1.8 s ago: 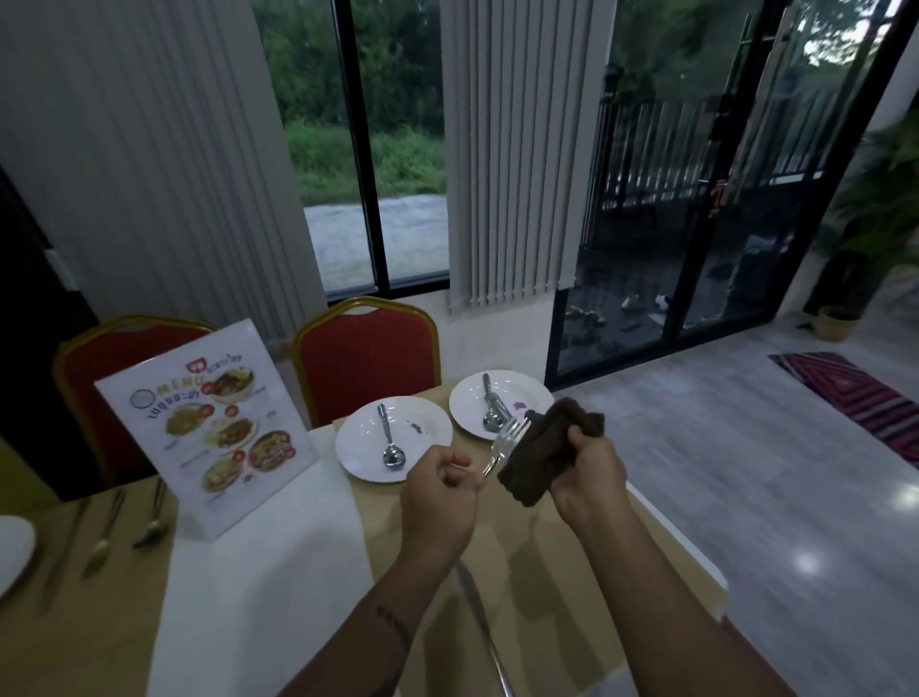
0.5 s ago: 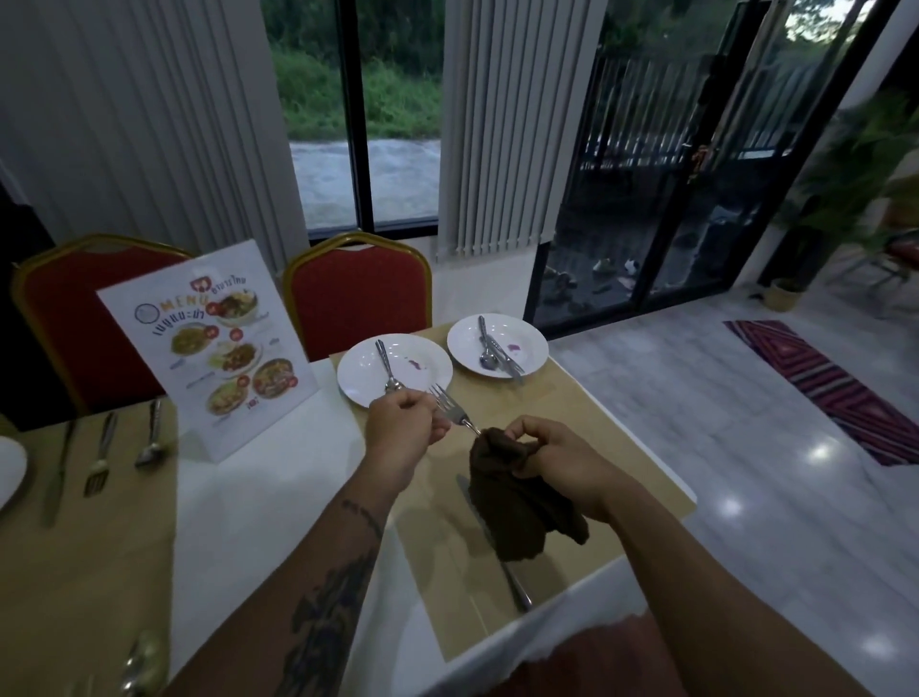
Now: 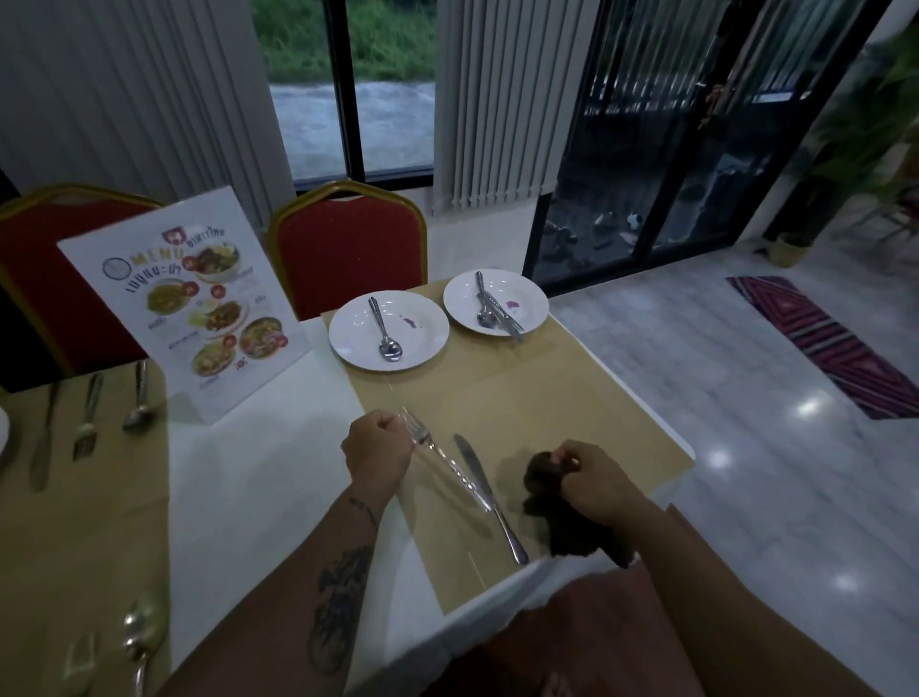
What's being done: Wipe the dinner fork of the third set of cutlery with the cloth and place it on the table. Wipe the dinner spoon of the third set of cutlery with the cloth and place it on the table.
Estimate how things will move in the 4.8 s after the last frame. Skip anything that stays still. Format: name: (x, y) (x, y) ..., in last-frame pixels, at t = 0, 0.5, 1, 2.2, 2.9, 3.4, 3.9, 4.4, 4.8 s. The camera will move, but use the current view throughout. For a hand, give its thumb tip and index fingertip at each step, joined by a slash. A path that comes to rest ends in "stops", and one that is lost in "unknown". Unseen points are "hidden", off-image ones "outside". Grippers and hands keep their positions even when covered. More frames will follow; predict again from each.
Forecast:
dark brown cloth: (563, 513) (582, 508) (570, 501) (478, 370) (502, 370) (452, 383) (465, 391) (437, 362) (431, 354)
silver dinner fork: (448, 461) (465, 519) (471, 522) (462, 513) stops
silver dinner spoon: (383, 331) (383, 331) (383, 331) (383, 331) (389, 323) (395, 329) (426, 397) (438, 352) (426, 409)
left hand: (394, 425)/(408, 430) (422, 465)/(428, 485) (431, 461)/(435, 478) (374, 340)/(381, 351) (390, 327)/(388, 335) (430, 343)/(429, 345) (393, 419)/(399, 418) (427, 418)/(436, 407) (415, 402)/(426, 398)
right hand: (570, 485)/(552, 478) (596, 491)/(583, 481) (582, 484)/(568, 472) (488, 355)/(478, 347) (511, 359)/(500, 350) (462, 373)/(451, 357) (472, 372)/(473, 351) (452, 355)/(454, 335) (439, 334)/(429, 319)

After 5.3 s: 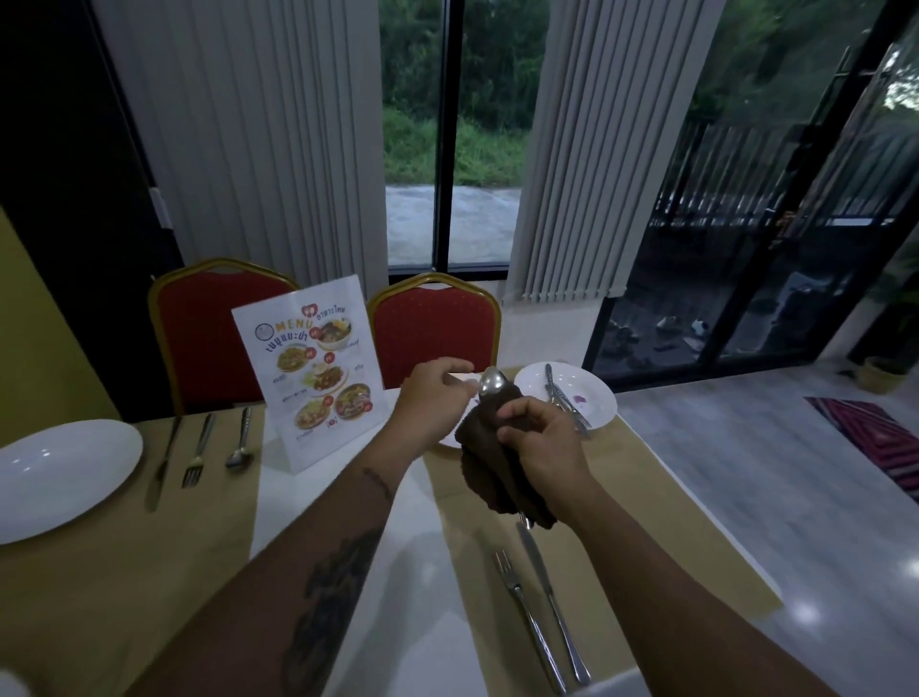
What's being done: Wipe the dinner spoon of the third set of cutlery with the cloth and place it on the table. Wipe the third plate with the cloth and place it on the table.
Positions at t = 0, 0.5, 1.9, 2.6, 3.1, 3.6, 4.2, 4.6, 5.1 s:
dark brown cloth: (495, 457) (523, 554) (592, 582) (559, 536) (566, 495) (567, 422) (509, 400) (500, 426) (475, 421)
silver dinner spoon: (497, 395) (472, 448) (492, 629) (479, 603) stops
white plate: (459, 410) (459, 410) (459, 410) (459, 410) (459, 410) (468, 422) (501, 440) (481, 425) (460, 409)
left hand: (477, 379)/(481, 372) (429, 408)/(445, 411) (479, 561)/(469, 569) (457, 517)/(454, 508) (461, 440)/(455, 449) (471, 444)/(466, 431) (469, 450)/(479, 412) (442, 446)/(452, 415) (404, 428)/(423, 402)
right hand: (507, 434)/(499, 421) (534, 546)/(517, 533) (597, 556)/(586, 542) (568, 506)/(562, 501) (562, 478)/(558, 460) (572, 403)/(566, 392) (491, 418)/(498, 391) (515, 451)/(489, 441) (502, 454)/(468, 438)

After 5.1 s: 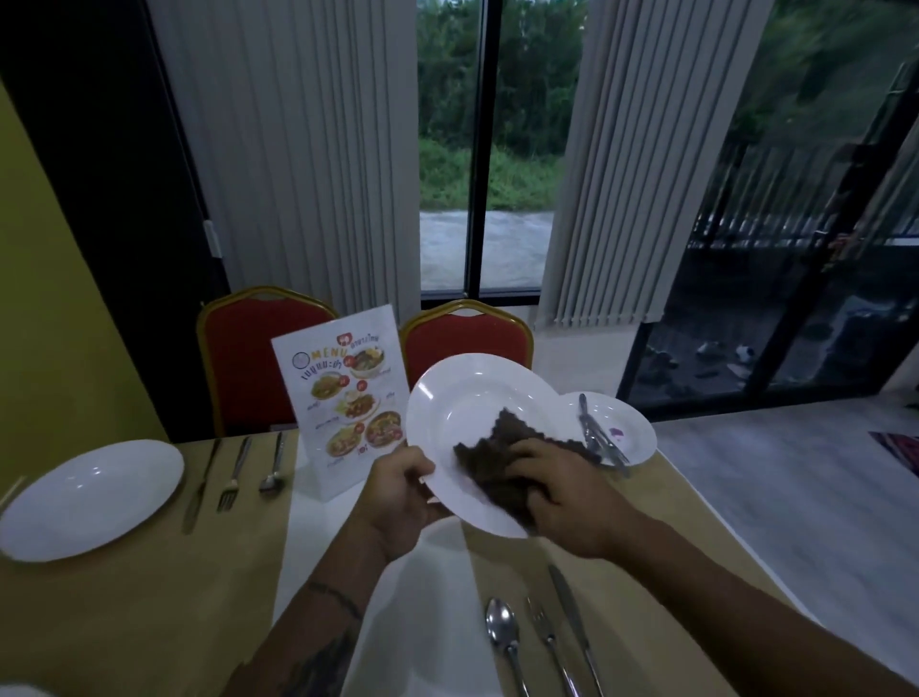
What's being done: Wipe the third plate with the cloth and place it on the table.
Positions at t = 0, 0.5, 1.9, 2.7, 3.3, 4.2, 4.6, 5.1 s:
dark brown cloth: (505, 460) (506, 359) (529, 391) (619, 428) (709, 411) (741, 405) (719, 495) (758, 555)
white plate: (490, 444) (511, 446) (532, 451) (528, 396) (607, 463) (697, 448) (648, 467) (662, 601)
left hand: (433, 467)/(452, 438) (449, 470)/(468, 439) (474, 390)/(520, 397) (507, 404)/(510, 360) (592, 382)/(618, 393) (705, 392)/(725, 395) (663, 442)/(682, 433) (661, 614)/(635, 594)
right hand: (534, 496)/(497, 477) (509, 409)/(504, 349) (524, 439)/(506, 395) (604, 437)/(611, 421) (713, 438)/(704, 410) (768, 448)/(720, 420) (757, 544)/(713, 512) (792, 591)/(768, 572)

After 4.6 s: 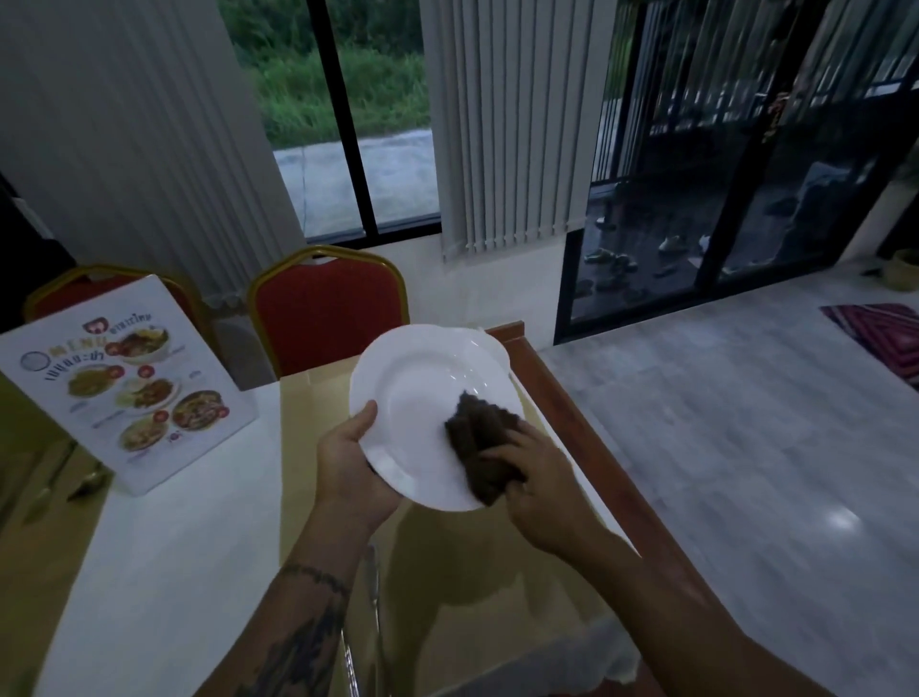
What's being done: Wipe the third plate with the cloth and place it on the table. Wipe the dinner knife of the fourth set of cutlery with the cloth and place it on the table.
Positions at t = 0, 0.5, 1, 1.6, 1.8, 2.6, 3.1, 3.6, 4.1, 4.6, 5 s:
dark brown cloth: (481, 443) (555, 489) (535, 477) (480, 450) (501, 433) (507, 406) (425, 391) (353, 384) (297, 417) (394, 389) (466, 369)
white plate: (435, 417) (493, 537) (495, 548) stops
silver dinner knife: (451, 382) (451, 382) (451, 382) (451, 382) (451, 382) (453, 384) (420, 446) (369, 379) (330, 400) (346, 385) (404, 416)
left hand: (382, 402)/(415, 387) (440, 567)/(435, 544) (412, 570)/(416, 576) (407, 444)/(418, 440) (429, 422)/(434, 425) (455, 413)/(457, 415) (394, 454)/(393, 470) (332, 464)/(335, 488) (276, 344)/(287, 339) (276, 374)/(274, 372) (319, 441)/(343, 449)
right hand: (510, 491)/(476, 461) (582, 521)/(560, 506) (547, 506)/(532, 492) (502, 450)/(488, 433) (519, 432)/(509, 417) (519, 397)/(504, 389) (422, 388)/(419, 379) (354, 387)/(348, 370) (304, 422)/(293, 411) (390, 383)/(393, 368) (471, 358)/(471, 352)

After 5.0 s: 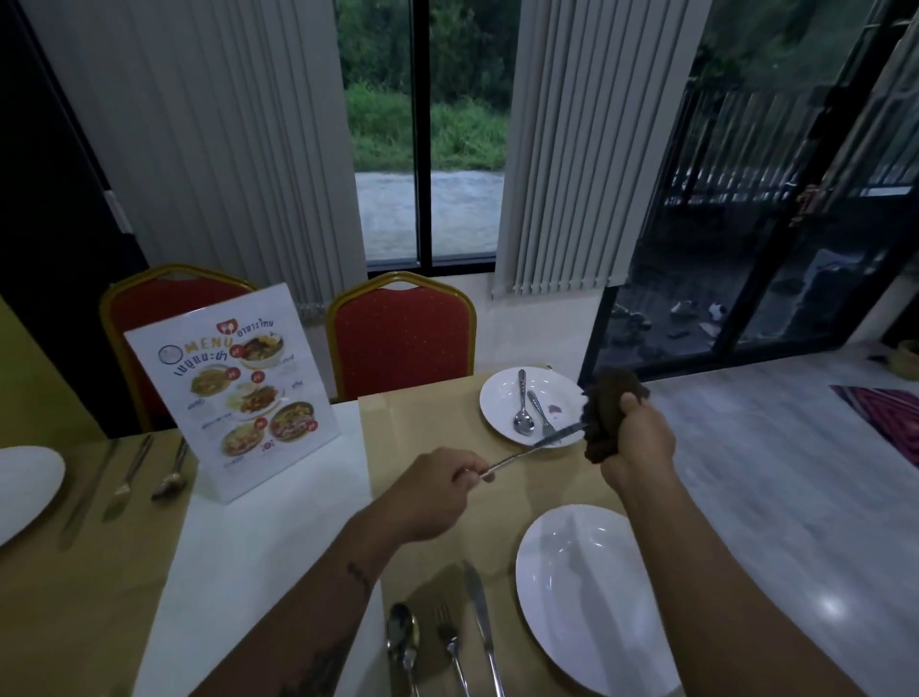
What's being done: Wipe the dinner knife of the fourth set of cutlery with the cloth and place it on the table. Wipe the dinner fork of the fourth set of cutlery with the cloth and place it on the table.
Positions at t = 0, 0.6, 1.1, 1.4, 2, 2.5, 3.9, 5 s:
dark brown cloth: (609, 411) (526, 443) (539, 431) (500, 465) (515, 481) (505, 459) (510, 440) (594, 430)
silver dinner knife: (531, 450) (496, 474) (484, 459) (472, 471) (459, 473) (456, 445) (425, 413) (441, 426)
left hand: (473, 467)/(493, 478) (473, 484)/(494, 505) (449, 507)/(468, 520) (453, 508)/(473, 522) (390, 456)/(408, 467) (428, 424)/(408, 406) (431, 435)/(431, 425) (546, 424)/(553, 410)
right hand: (620, 401)/(611, 395) (524, 436)/(528, 418) (545, 425)/(553, 412) (493, 452)/(503, 436) (499, 470)/(502, 453) (491, 470)/(492, 447) (503, 462)/(510, 444) (608, 410)/(603, 415)

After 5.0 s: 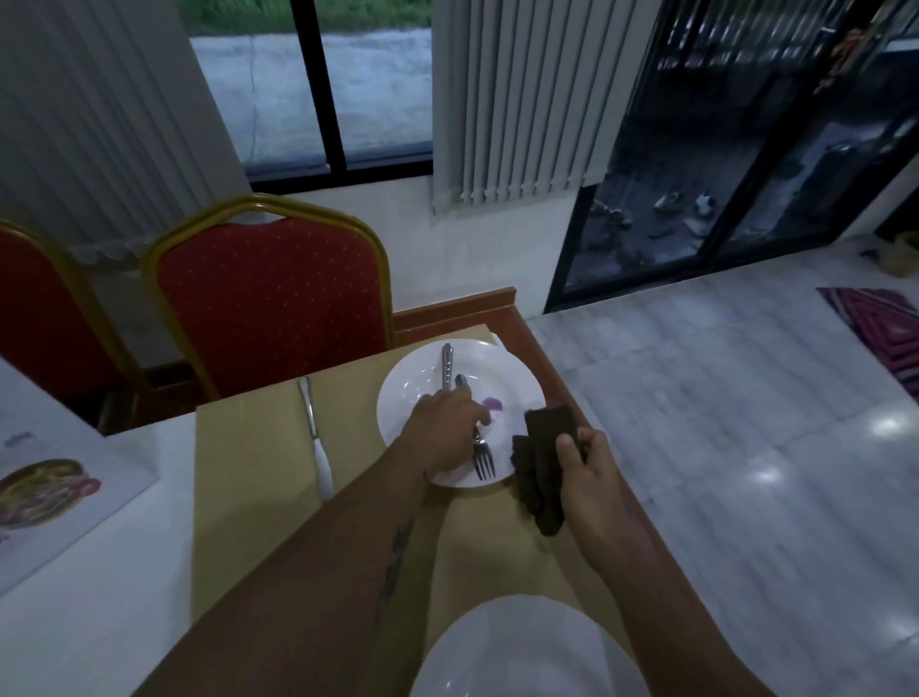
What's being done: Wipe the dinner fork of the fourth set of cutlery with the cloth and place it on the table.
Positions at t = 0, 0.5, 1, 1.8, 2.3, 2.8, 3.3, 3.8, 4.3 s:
dark brown cloth: (543, 464) (572, 479) (515, 475) (323, 628) outside (325, 668) (471, 601) (329, 556) (399, 569)
silver dinner fork: (477, 433) (508, 379) (459, 526) outside outside outside (285, 577) (258, 686) (215, 546)
left hand: (477, 439)/(489, 412) (500, 385)/(508, 375) (443, 527)/(450, 530) (157, 568)/(196, 560) (233, 685)/(268, 649) (106, 584)/(139, 552) (188, 639)/(205, 618) outside (247, 603)/(257, 583)
right hand: (565, 434)/(558, 438) (596, 455)/(578, 450) (514, 468)/(539, 463) (310, 636)/(331, 614) outside/(235, 661) outside (475, 620)/(477, 536) (329, 543)/(349, 513) (397, 559)/(404, 534)

